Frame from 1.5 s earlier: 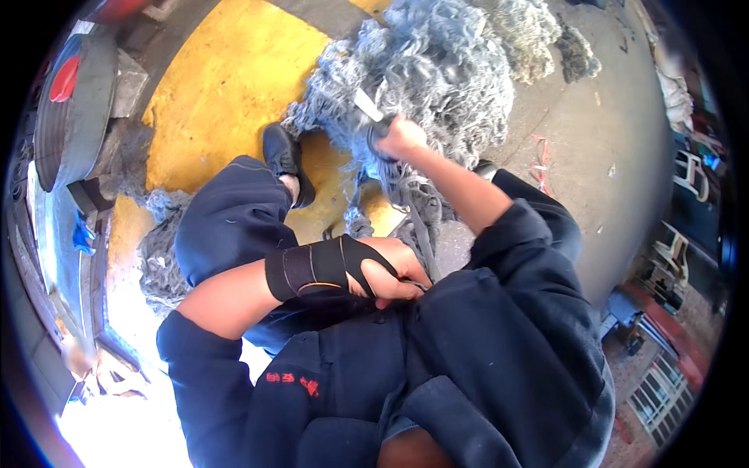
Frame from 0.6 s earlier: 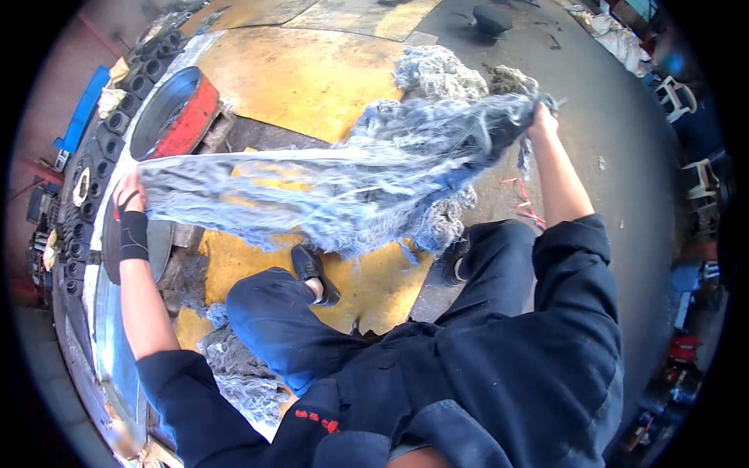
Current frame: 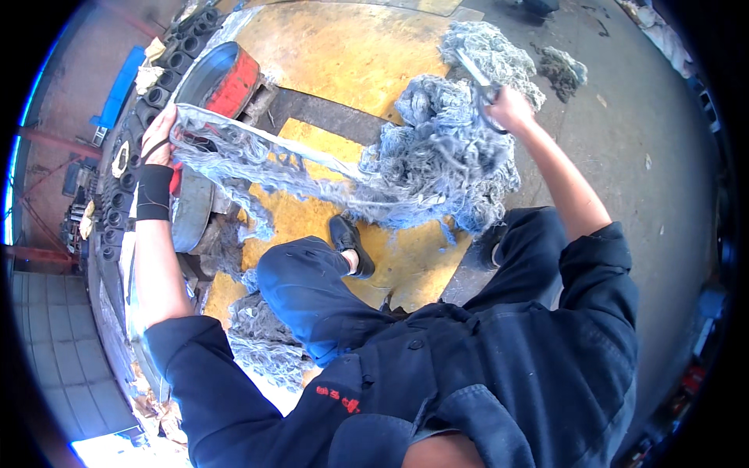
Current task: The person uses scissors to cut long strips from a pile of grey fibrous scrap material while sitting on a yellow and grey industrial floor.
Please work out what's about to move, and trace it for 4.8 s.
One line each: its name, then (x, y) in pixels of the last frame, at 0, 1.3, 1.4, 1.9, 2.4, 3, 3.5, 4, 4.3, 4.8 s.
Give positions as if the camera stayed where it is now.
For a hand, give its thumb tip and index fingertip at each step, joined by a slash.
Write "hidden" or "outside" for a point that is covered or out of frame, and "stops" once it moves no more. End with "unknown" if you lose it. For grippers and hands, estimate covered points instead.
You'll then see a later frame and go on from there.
black-handled scissors: (486, 91) hidden hidden (541, 24) (419, 122) (502, 90) (513, 93) (521, 92) (494, 81) (479, 87)
long frayed grey-blue fabric piece: (322, 175) (365, 115) (383, 111) (435, 111) (407, 154) (465, 144) (489, 136) (465, 136) (422, 116) (420, 131)
left hand: (172, 107)/(180, 106) (312, 103)/(313, 97) (332, 109)/(333, 99) (352, 129)/(353, 128) (374, 137)/(376, 136) (385, 161)/(384, 144) (451, 179)/(444, 162) (391, 125)/(385, 124) (290, 58)/(290, 59) (310, 121)/(310, 121)

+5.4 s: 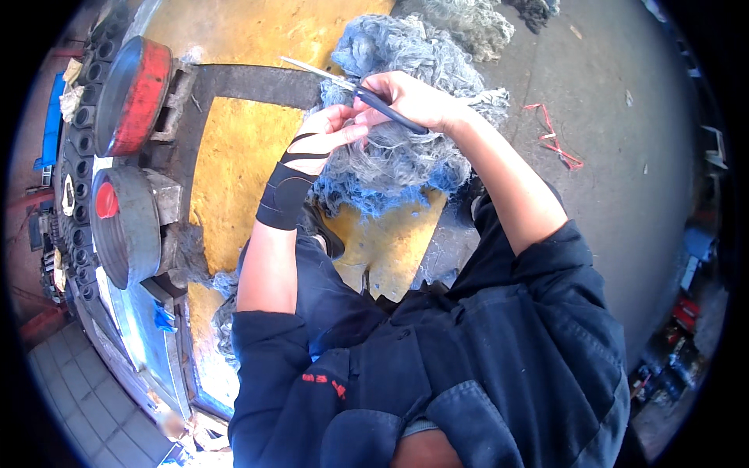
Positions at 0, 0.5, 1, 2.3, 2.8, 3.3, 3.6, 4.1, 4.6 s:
black-handled scissors: (364, 95) (351, 115) (367, 95) (371, 176) (365, 161) (364, 155) (366, 142) (363, 101) (473, 65)
long frayed grey-blue fabric piece: (374, 138) (365, 149) (363, 137) (370, 124) (374, 118) (385, 122) (404, 125) (379, 150) (406, 109)
left hand: (362, 133)/(363, 118) (352, 143)/(355, 142) (337, 139)/(346, 132) (299, 126)/(308, 126) (319, 135)/(325, 131) (328, 128)/(348, 123) (333, 129)/(348, 134) (323, 119)/(338, 121) (145, 163)/(154, 164)
right hand: (358, 125)/(361, 113) (367, 140)/(361, 121) (389, 114)/(386, 96) (351, 170)/(374, 207) (346, 154)/(364, 190) (352, 147)/(372, 188) (357, 122)/(375, 169) (360, 133)/(370, 116) (453, 60)/(457, 63)

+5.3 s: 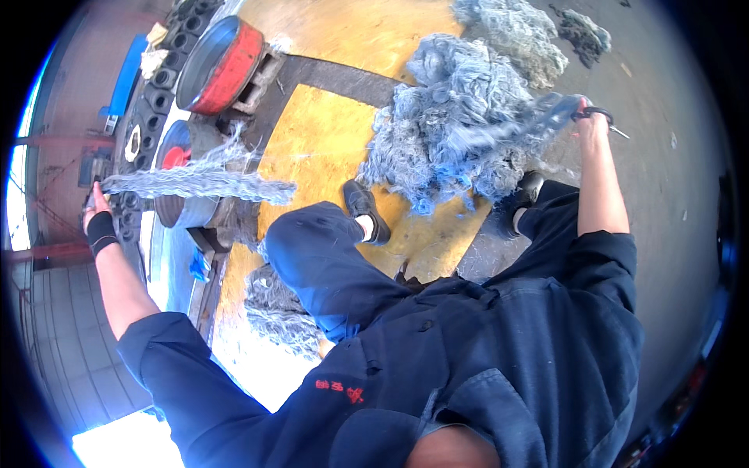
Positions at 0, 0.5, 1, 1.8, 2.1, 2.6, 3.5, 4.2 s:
black-handled scissors: (597, 118) (583, 71) (497, 85) (490, 99) (469, 116) (481, 100) (513, 50) (447, 62)
long frayed grey-blue fabric piece: (527, 126) (552, 111) (476, 116) (439, 102) (420, 88) (411, 73) (423, 101) (437, 103)
grey fibre strip: (199, 181) (178, 269) hidden hidden hidden hidden hidden hidden
left hand: (89, 202)/(93, 189) (97, 297)/(104, 286) (238, 163)/(235, 155) (369, 23)/(366, 31) outside outside (304, 109)/(302, 116) (446, 116)/(444, 90)
right hand: (594, 106)/(591, 106) (567, 58)/(569, 61) (478, 94)/(488, 87) (482, 113)/(496, 110) (466, 122)/(477, 122) (478, 110)/(487, 109) (499, 50)/(509, 42) (438, 76)/(445, 66)

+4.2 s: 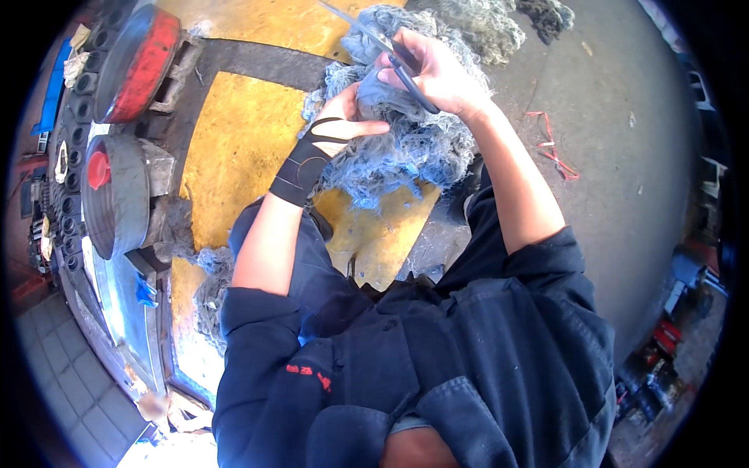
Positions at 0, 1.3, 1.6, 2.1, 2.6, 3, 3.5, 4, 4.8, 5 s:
black-handled scissors: (392, 56) (357, 131) (356, 132) (362, 130) (361, 132) (380, 75) (383, 76) (545, 46) (517, 47) (499, 43)
long frayed grey-blue fabric piece: (377, 108) (341, 118) (355, 108) (346, 121) (343, 123) (359, 129) (366, 107) (485, 79) (464, 87) (451, 88)
grey fibre strip: hidden hidden hidden hidden hidden hidden hidden (227, 153) (101, 366) (135, 399)
left hand: (388, 121)/(384, 86) (313, 109)/(321, 113) (320, 104)/(333, 88) (328, 109)/(340, 101) (325, 109)/(339, 102) (334, 115)/(345, 112) (324, 110)/(333, 100) (131, 128)/(141, 136) (64, 386)/(62, 379) (90, 402)/(88, 396)
right hand: (380, 75)/(389, 60) (337, 125)/(348, 161) (337, 128)/(359, 161) (348, 119)/(358, 162) (345, 122)/(365, 160) (354, 83)/(373, 109) (371, 97)/(388, 88) (533, 31)/(533, 42) (495, 34)/(498, 38) (480, 33)/(484, 37)

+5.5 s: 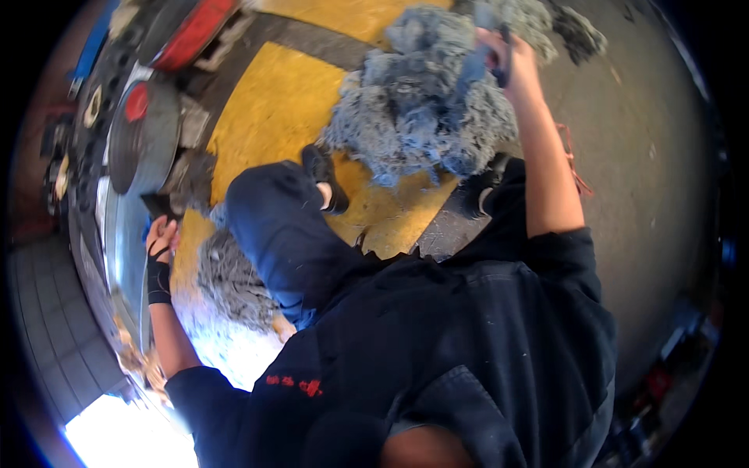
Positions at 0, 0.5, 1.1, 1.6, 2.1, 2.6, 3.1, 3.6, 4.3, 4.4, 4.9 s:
black-handled scissors: (504, 53) (454, 38) (388, 49) (401, 46) (409, 68) (431, 86) (429, 84) (427, 83) (535, 61) (543, 66) (536, 57)
long frayed grey-blue fabric piece: (470, 76) (426, 70) (339, 61) (377, 74) (296, 65) (102, 188) (149, 320) (195, 305) hidden hidden hidden
left hand: (177, 223)/(170, 217) (450, 78)/(442, 68) (307, 15)/(333, 31) (397, 98)/(390, 62) (233, 14)/(255, 19) (41, 217)/(49, 204) (114, 322)/(115, 316) (165, 300)/(163, 303) (204, 198)/(211, 199) (160, 216)/(163, 220) (136, 302)/(135, 304)
right hand: (483, 35)/(484, 42) (440, 49)/(446, 53) (371, 81)/(382, 63) (380, 64)/(387, 62) (394, 64)/(396, 84) (404, 64)/(407, 81) (409, 79)/(422, 93) (415, 79)/(426, 93) (531, 37)/(520, 56) (546, 39)/(531, 57) (540, 34)/(524, 48)

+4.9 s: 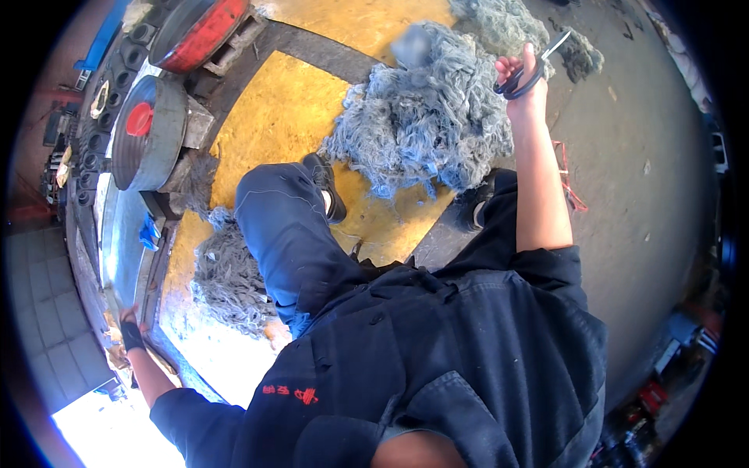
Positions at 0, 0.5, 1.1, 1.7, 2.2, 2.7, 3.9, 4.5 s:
black-handled scissors: (529, 70) (538, 75) (512, 84) (476, 57) (461, 58) (471, 66) (504, 88) (490, 73)
clump of grey fibres: hidden (355, 129) (362, 125) (288, 13) (157, 53) (136, 292) hidden hidden
clump of grey-blue fibres: hidden hidden hidden hidden hidden hidden (369, 130) (331, 72)
left hand: (135, 298)/(133, 300) (332, 122)/(324, 112) (358, 128)/(353, 128) (247, 23)/(255, 11) (110, 68)/(125, 49) (122, 294)/(122, 284) (380, 172)/(376, 146) (301, 77)/(306, 68)
right hand: (533, 47)/(518, 61) (549, 52)/(525, 64) (519, 58)/(495, 79) (467, 35)/(457, 58) (449, 37)/(438, 60) (457, 47)/(456, 68) (508, 59)/(485, 82) (479, 48)/(463, 73)

